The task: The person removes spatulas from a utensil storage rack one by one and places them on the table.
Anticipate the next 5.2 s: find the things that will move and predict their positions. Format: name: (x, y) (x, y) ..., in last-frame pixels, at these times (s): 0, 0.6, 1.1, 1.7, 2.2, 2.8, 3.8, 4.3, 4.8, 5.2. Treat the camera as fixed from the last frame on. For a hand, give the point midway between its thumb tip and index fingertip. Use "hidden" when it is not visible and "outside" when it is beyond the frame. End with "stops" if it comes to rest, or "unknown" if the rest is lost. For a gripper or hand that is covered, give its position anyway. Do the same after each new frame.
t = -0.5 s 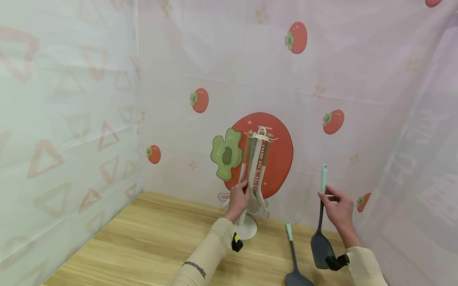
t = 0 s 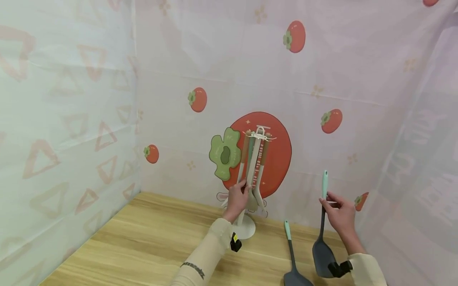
dark gray spatula with mint handle: (323, 224) (324, 233) (323, 240) (323, 247) (323, 253) (320, 255) (318, 258) stops
right hand: (322, 196) (321, 204) (320, 211) (317, 220) (316, 227) (313, 232) (309, 240) (309, 244) (309, 247) (309, 249)

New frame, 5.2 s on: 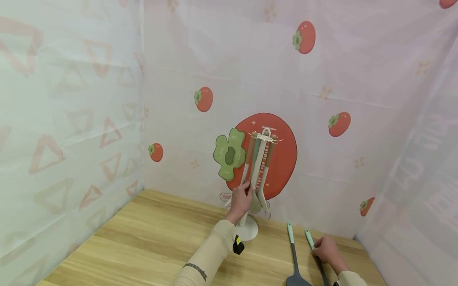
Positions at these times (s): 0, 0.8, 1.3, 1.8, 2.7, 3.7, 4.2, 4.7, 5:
white spatula with wooden handle: (264, 176) (264, 176) (264, 176) (264, 176) (267, 177) (267, 185) (274, 186) (276, 184) (277, 184)
right hand: (312, 252) (299, 227) (279, 188) (268, 165) (265, 164) (267, 169) (271, 167) (274, 162) (274, 163)

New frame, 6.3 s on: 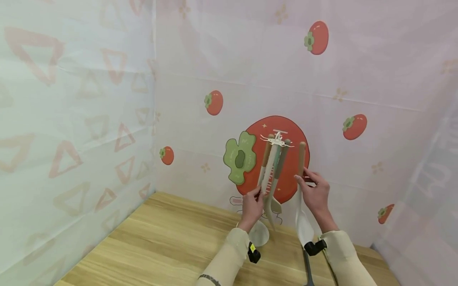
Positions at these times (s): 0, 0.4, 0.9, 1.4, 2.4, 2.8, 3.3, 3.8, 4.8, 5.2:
white spatula with wooden handle: (300, 195) (304, 199) (315, 207) (324, 217) (341, 234) (349, 238) (358, 245) (363, 249) (377, 256) (379, 262)
right hand: (297, 171) (301, 175) (314, 181) (323, 190) (341, 204) (350, 209) (357, 216) (363, 222) (377, 229) (377, 238)

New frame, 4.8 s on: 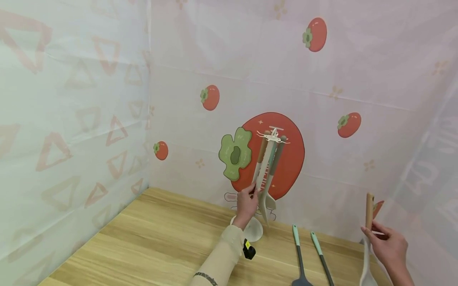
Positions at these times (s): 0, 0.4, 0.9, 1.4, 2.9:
white spatula with wooden handle: (367, 250) (368, 257) (369, 261) (369, 265) (357, 267)
right hand: (368, 225) (367, 233) (365, 238) (364, 247) (349, 258)

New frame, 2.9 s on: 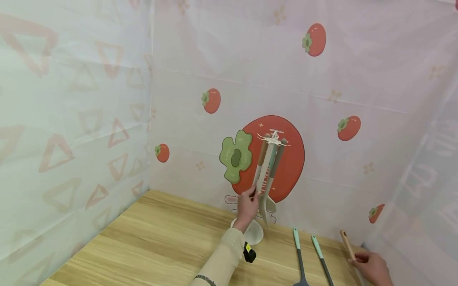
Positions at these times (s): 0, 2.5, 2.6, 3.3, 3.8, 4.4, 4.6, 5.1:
left hand: (255, 189) (255, 188) (255, 188) (251, 164) (260, 149) stops

